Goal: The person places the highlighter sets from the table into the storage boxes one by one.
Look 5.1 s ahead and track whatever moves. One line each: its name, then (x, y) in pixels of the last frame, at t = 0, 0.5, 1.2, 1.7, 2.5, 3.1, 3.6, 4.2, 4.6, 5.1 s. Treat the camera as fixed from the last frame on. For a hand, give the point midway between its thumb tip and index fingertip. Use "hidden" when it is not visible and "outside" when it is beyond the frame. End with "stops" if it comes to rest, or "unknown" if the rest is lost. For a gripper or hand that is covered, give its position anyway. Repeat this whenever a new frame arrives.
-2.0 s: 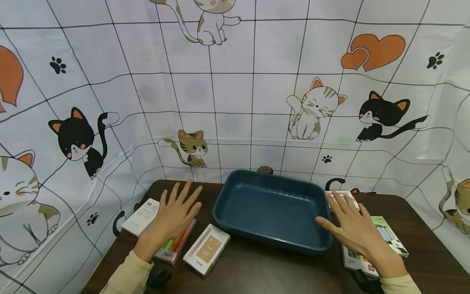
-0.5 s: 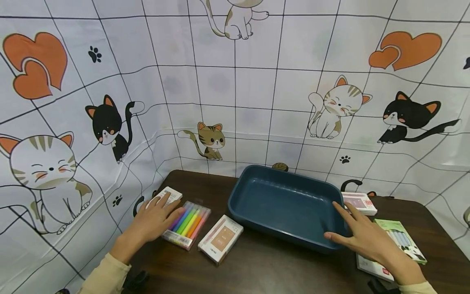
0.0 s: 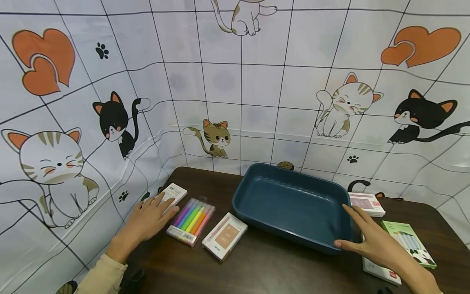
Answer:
white box with printed text: (171, 196) (171, 196) (171, 196) (171, 196) (167, 197) (167, 198) (167, 200) (165, 201) (166, 198) (185, 187)
left hand: (174, 203) (164, 206) (162, 203) (162, 201) (162, 202) (162, 203) (164, 205) (163, 205) (164, 201) (181, 191)

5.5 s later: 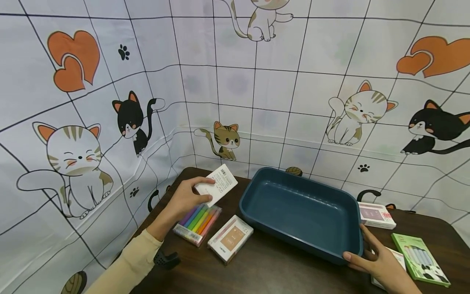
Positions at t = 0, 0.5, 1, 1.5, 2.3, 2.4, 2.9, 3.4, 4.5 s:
white box with printed text: (217, 185) (235, 185) (241, 185) (247, 186) (254, 189) (256, 189) (266, 193) (275, 203) (280, 213)
left hand: (211, 190) (228, 190) (234, 190) (241, 190) (248, 192) (250, 193) (258, 197) (267, 204) (272, 204)

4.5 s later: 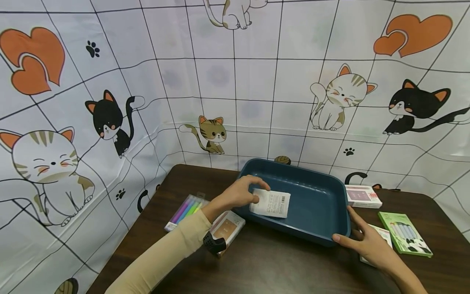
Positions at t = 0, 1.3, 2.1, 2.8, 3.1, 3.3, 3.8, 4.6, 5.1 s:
clear pack of rainbow highlighters: (187, 213) (187, 213) (187, 213) (187, 213) (187, 213) (187, 213) (187, 213) (180, 219) (178, 219)
left hand: (260, 195) (242, 188) (215, 195) (195, 209) (190, 213) (187, 214) stops

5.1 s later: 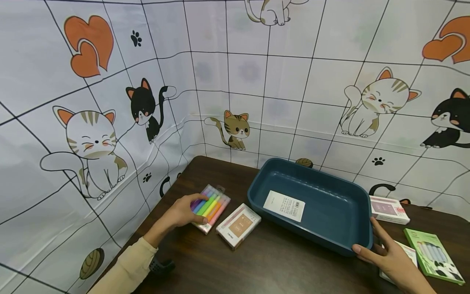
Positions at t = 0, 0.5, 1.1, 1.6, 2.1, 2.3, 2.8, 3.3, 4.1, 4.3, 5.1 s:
clear pack of rainbow highlighters: (209, 208) (207, 209) (206, 205) (217, 195) (250, 186) (255, 183) (276, 182) (294, 191) (324, 204) (330, 205) (338, 215)
left hand: (206, 209) (204, 208) (202, 204) (212, 194) (243, 185) (249, 182) (269, 180) (289, 187) (320, 200) (327, 203) (335, 200)

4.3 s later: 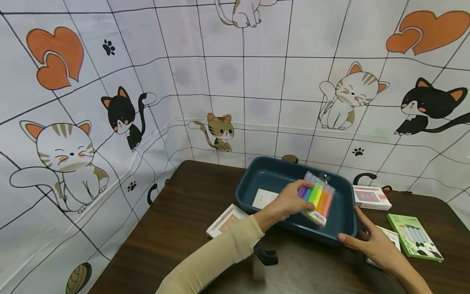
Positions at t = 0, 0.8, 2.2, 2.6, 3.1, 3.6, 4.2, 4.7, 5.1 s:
clear pack of rainbow highlighters: (314, 198) (322, 207) stops
left hand: (311, 196) (319, 193) (254, 195) (234, 199) (219, 210) (216, 215) (223, 221) (225, 224) (223, 226)

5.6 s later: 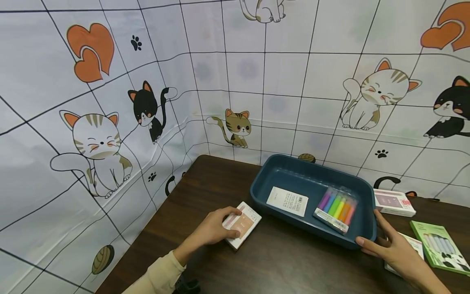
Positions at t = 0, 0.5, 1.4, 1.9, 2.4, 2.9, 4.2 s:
white box with peach panel: (241, 225) (240, 229) (244, 211) (260, 189) (266, 184) (270, 181) (283, 177)
left hand: (238, 222) (235, 226) (237, 206) (253, 184) (260, 179) (264, 176) (280, 173)

